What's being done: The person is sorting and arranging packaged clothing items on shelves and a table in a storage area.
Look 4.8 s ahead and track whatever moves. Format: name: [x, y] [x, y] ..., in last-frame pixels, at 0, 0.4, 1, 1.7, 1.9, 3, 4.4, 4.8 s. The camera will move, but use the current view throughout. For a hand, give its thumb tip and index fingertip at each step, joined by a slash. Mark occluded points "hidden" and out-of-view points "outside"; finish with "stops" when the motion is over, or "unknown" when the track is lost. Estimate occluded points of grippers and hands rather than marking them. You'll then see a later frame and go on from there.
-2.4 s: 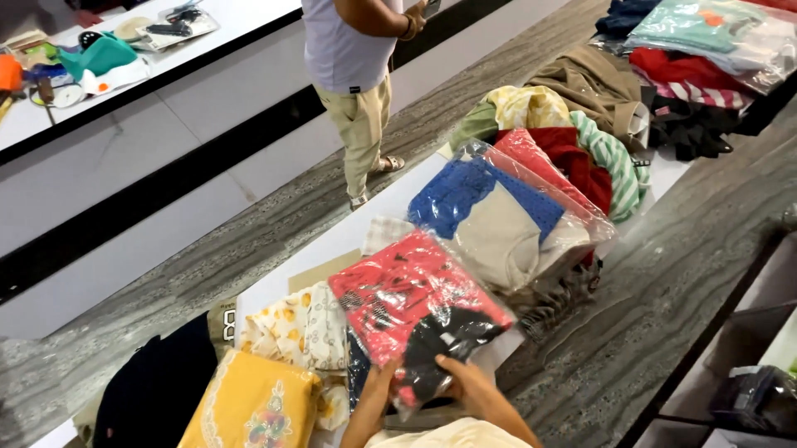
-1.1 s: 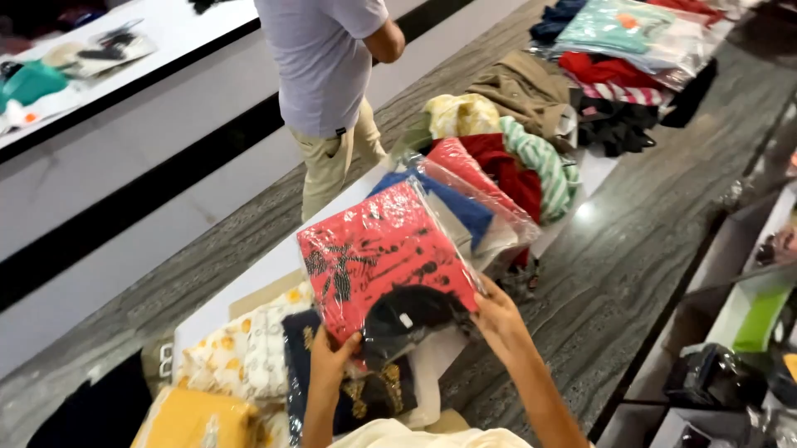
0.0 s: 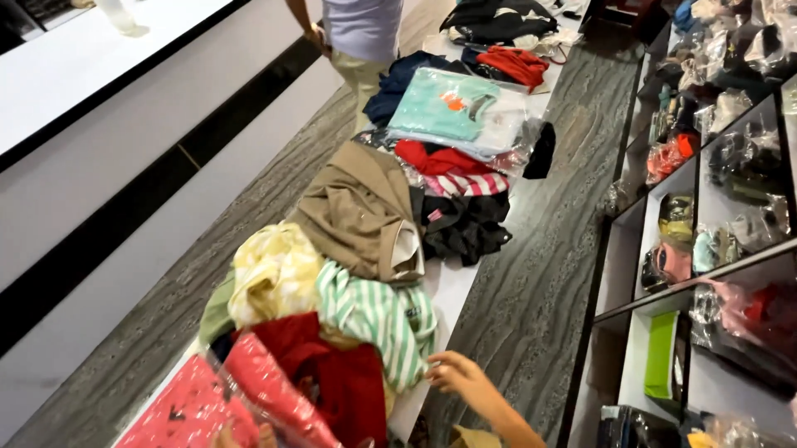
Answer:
packaged red and black shirt: [179, 437] outside stops
packaged mint green shirt with orange tag: [442, 106] [442, 106] [442, 106] [442, 106] [445, 24] [405, 108] [388, 235] [384, 247]
packaged pale blue striped polo shirt: [498, 122] [498, 122] [498, 122] [498, 122] [498, 122] [464, 99] [478, 135] [493, 104]
right hand: [437, 372]/[424, 366] [477, 336]/[462, 336] [463, 293]/[454, 292] [446, 261]/[440, 263] [443, 264]/[440, 260] [477, 281]/[496, 267] [532, 253]/[526, 251] [522, 244]/[520, 241]

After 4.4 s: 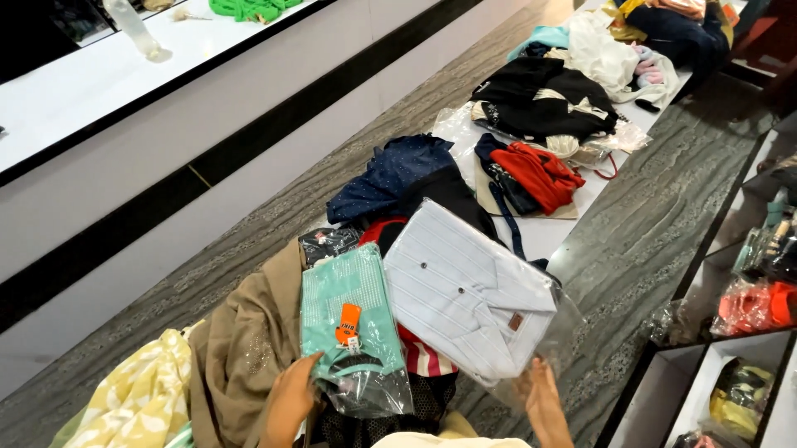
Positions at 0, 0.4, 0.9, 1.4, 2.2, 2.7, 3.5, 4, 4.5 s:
packaged mint green shirt with orange tag: [351, 324] [346, 332] [306, 354] [306, 354] [306, 354] [306, 354] hidden hidden hidden
packaged pale blue striped polo shirt: [467, 292] [478, 302] [428, 337] [371, 355] outside outside outside outside outside
left hand: [308, 382]/[319, 351] [297, 372]/[308, 348] [397, 407]/[384, 369] [323, 409]/[335, 401] outside outside outside outside outside
right hand: [546, 363]/[542, 351] [532, 357]/[533, 348] [476, 412]/[475, 401] unknown

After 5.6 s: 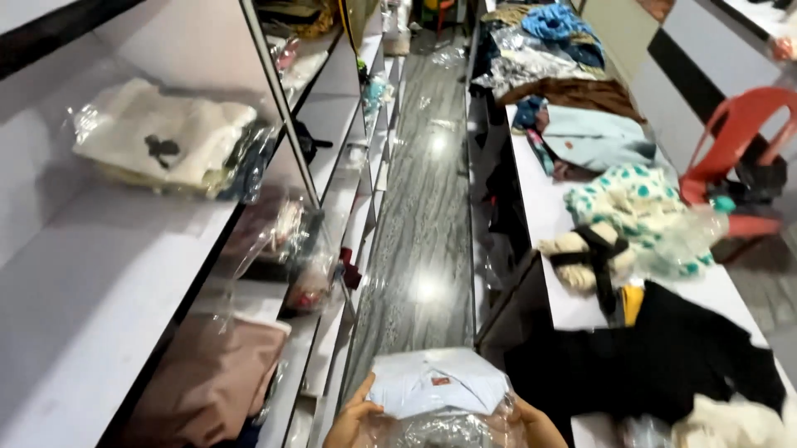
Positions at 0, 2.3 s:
packaged pale blue striped polo shirt: [438, 388] [432, 93]
left hand: [378, 408]/[380, 375] [399, 122]/[404, 120]
right hand: [512, 411]/[493, 387] [451, 64]/[458, 74]

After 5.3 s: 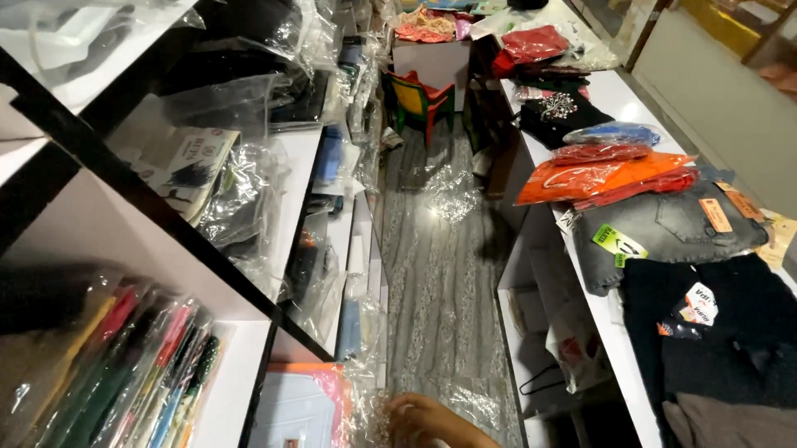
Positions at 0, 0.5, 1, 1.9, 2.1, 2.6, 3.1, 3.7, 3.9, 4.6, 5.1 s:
right hand: [401, 413]/[391, 412] [479, 390]/[466, 391] [589, 391]/[577, 382] outside outside outside outside outside outside outside outside

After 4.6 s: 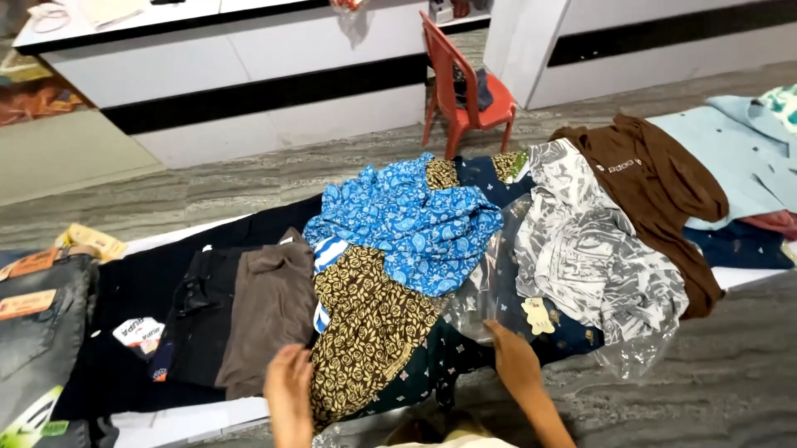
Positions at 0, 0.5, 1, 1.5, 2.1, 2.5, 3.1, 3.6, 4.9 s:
empty clear plastic bag: [479, 289] [458, 320] [425, 342] [377, 368] [318, 406] [271, 365] [228, 299] [208, 312] [207, 292]
left hand: [283, 358]/[292, 347] [407, 354]/[392, 313] [342, 369]/[329, 358] [276, 425]/[267, 419] outside outside [64, 353]/[36, 358] [69, 323]/[39, 322] [182, 306]/[169, 290]
right hand: [493, 342]/[489, 318] [435, 394]/[425, 354] [513, 313]/[520, 295] [484, 313]/[483, 291] [422, 324]/[411, 327] [371, 296]/[366, 304] [311, 281]/[310, 274] [276, 305]/[278, 280] [322, 291]/[320, 280]

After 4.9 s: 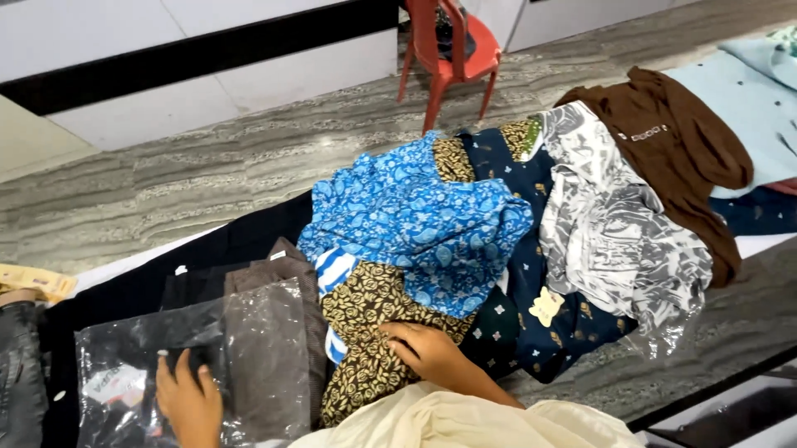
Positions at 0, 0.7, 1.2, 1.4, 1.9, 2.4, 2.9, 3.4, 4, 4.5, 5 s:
grey and white patterned shirt: [616, 224] [616, 224] [616, 224] [616, 224] [593, 220] [600, 230] [613, 240] [608, 227] [596, 229] [602, 227] [638, 246]
left hand: [204, 367]/[183, 350] [432, 305]/[406, 275] [445, 294]/[420, 275] [446, 295]/[421, 276] [434, 290]/[407, 276] [439, 286]/[415, 268] [431, 294]/[408, 276] [425, 287]/[399, 268] [421, 284]/[396, 264] [424, 286]/[400, 267] [435, 292]/[412, 271]
right hand: [390, 344]/[382, 328] [512, 325]/[506, 301] [607, 280]/[629, 251] [615, 279]/[621, 256] [617, 275]/[622, 266] [662, 289]/[641, 273] [578, 317]/[568, 300] [556, 292]/[556, 278] [543, 290]/[546, 271] [548, 291]/[556, 272] [544, 267]/[543, 247]

